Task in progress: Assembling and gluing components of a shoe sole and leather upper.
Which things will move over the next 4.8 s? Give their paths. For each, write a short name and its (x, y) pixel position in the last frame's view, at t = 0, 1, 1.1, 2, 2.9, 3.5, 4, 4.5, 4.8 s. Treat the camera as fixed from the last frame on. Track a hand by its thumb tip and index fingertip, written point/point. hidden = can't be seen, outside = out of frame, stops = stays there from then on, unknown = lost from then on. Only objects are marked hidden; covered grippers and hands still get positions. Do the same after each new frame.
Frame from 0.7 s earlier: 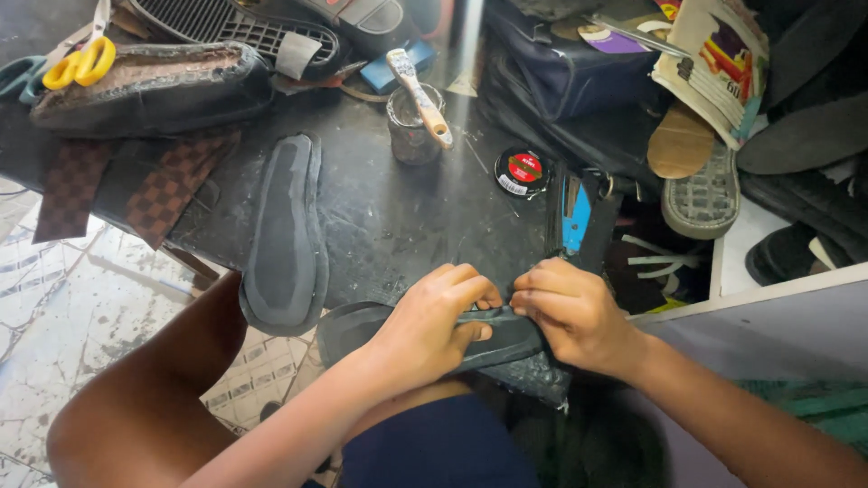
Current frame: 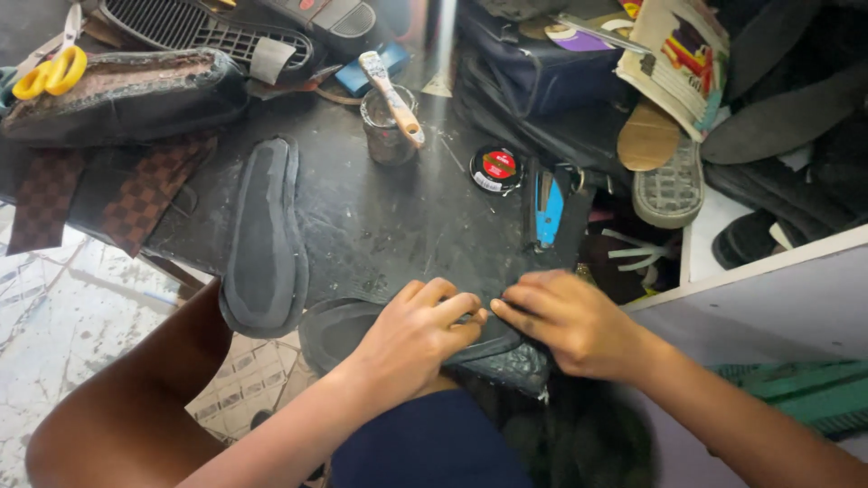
black insole with grey folded edging: (411, 333) (418, 340) (418, 338) (425, 339) (399, 382) (403, 367) (404, 370) (396, 372) (400, 362)
left hand: (462, 348)/(478, 327) (499, 330)/(494, 303) (500, 330)/(495, 302) (488, 332)/(516, 311) (432, 307)/(440, 312) (436, 303)/(440, 310) (433, 302)/(437, 309) (425, 298)/(431, 310) (429, 293)/(432, 304)
right hand: (536, 333)/(500, 307) (515, 307)/(517, 299) (515, 307)/(517, 301) (538, 307)/(533, 290) (443, 291)/(441, 283) (442, 291)/(439, 284) (438, 295)/(435, 290) (441, 299)/(439, 293) (444, 297)/(446, 246)

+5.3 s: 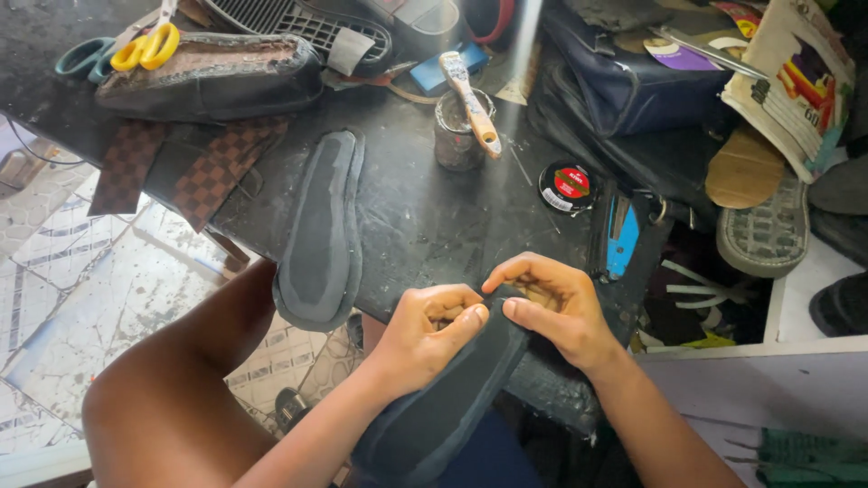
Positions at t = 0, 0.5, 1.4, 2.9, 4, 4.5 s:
black insole with grey folded edging: (445, 388) (448, 388) (447, 382) (459, 381) (284, 362) (184, 363)
left hand: (482, 314)/(481, 325) (485, 320)/(489, 322) (480, 317)/(484, 325) (481, 301)/(494, 308) (299, 289)/(303, 284) (122, 297)/(132, 292)
right hand: (512, 307)/(497, 282) (502, 313)/(496, 303) (496, 318)/(482, 319) (499, 307)/(494, 283) (277, 218)/(289, 223) (81, 54)/(120, 38)

